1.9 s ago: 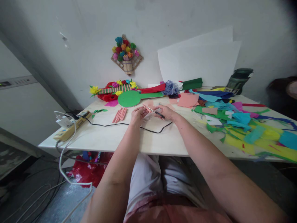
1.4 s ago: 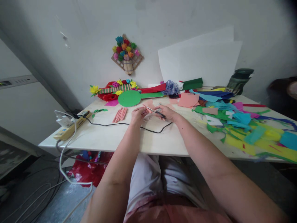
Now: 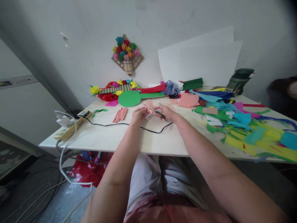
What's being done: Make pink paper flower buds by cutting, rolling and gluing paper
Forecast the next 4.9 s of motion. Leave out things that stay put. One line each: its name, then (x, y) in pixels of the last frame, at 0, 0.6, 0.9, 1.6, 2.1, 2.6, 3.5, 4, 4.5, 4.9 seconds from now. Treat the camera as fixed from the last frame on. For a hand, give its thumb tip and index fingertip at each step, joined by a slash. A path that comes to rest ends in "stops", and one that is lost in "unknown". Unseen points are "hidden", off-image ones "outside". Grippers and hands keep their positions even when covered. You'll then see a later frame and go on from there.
black-handled scissors: (157, 112) (157, 112) (157, 112) (156, 112) (156, 112) (156, 112) (159, 106) (166, 99) stops
small pink paper sheet: (152, 103) (153, 104) (153, 104) (153, 103) (153, 104) (153, 103) (154, 105) (161, 100) stops
thin rolled pink paper tube: (148, 108) (148, 108) (149, 108) (148, 108) (149, 108) (149, 108) (147, 109) (144, 107) (140, 104) (139, 104)
left hand: (147, 109)/(146, 108) (148, 109)/(147, 108) (148, 109)/(147, 108) (148, 109)/(147, 108) (149, 110)/(148, 108) (149, 110)/(148, 108) (147, 108)/(145, 107) (144, 107)/(143, 106) (142, 105)/(140, 103) (141, 105)/(139, 105)
right hand: (153, 114)/(154, 110) (154, 114)/(153, 110) (153, 114)/(153, 110) (153, 113)/(153, 109) (153, 113)/(153, 109) (152, 112)/(153, 109) (156, 107)/(157, 106) (161, 101)/(164, 101) (162, 104)/(164, 102) (164, 103)/(166, 102)

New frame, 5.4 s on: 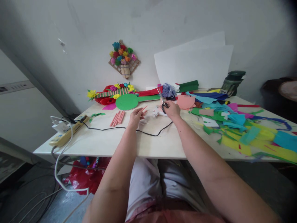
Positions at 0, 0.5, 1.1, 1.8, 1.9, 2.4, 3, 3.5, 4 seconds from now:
black-handled scissors: (163, 103) (166, 100) (164, 102) (153, 107) (153, 107) (170, 104) (171, 111) (175, 113) (175, 113)
small pink paper sheet: (160, 103) (161, 103) (161, 103) (154, 115) (152, 116) (150, 115) (140, 109) (143, 109) (137, 109)
thin rolled pink paper tube: (143, 110) (151, 112) (158, 125) stops
left hand: (144, 110)/(143, 109) (149, 113)/(148, 116) (150, 116)/(150, 118) (148, 113)/(147, 104) (149, 113)/(148, 105) (147, 111)/(145, 113) (136, 107)/(134, 108) (139, 107)/(139, 107) (134, 106)/(133, 108)
right hand: (161, 106)/(164, 103) (163, 104)/(166, 102) (159, 105)/(161, 103) (158, 110)/(154, 111) (159, 109)/(155, 110) (168, 105)/(171, 105) (174, 113)/(176, 111) (167, 106)/(166, 109) (150, 116)/(151, 117)

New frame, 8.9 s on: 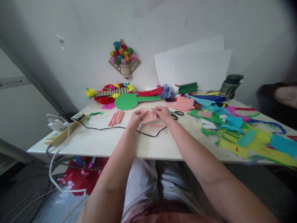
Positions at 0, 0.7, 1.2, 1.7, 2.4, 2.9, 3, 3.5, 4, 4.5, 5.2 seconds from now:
thin white rolling stick: (149, 110) (150, 109) (155, 106) (157, 105) (148, 112) (151, 112) (150, 111) (149, 110) (148, 110) (149, 111) hidden
right hand: (151, 108)/(154, 113) (151, 112)/(151, 111) (153, 109)/(153, 107) (156, 105)/(155, 104) (148, 112)/(148, 112) (150, 110)/(150, 109) (151, 106)/(151, 109) (150, 109)/(152, 113) stops

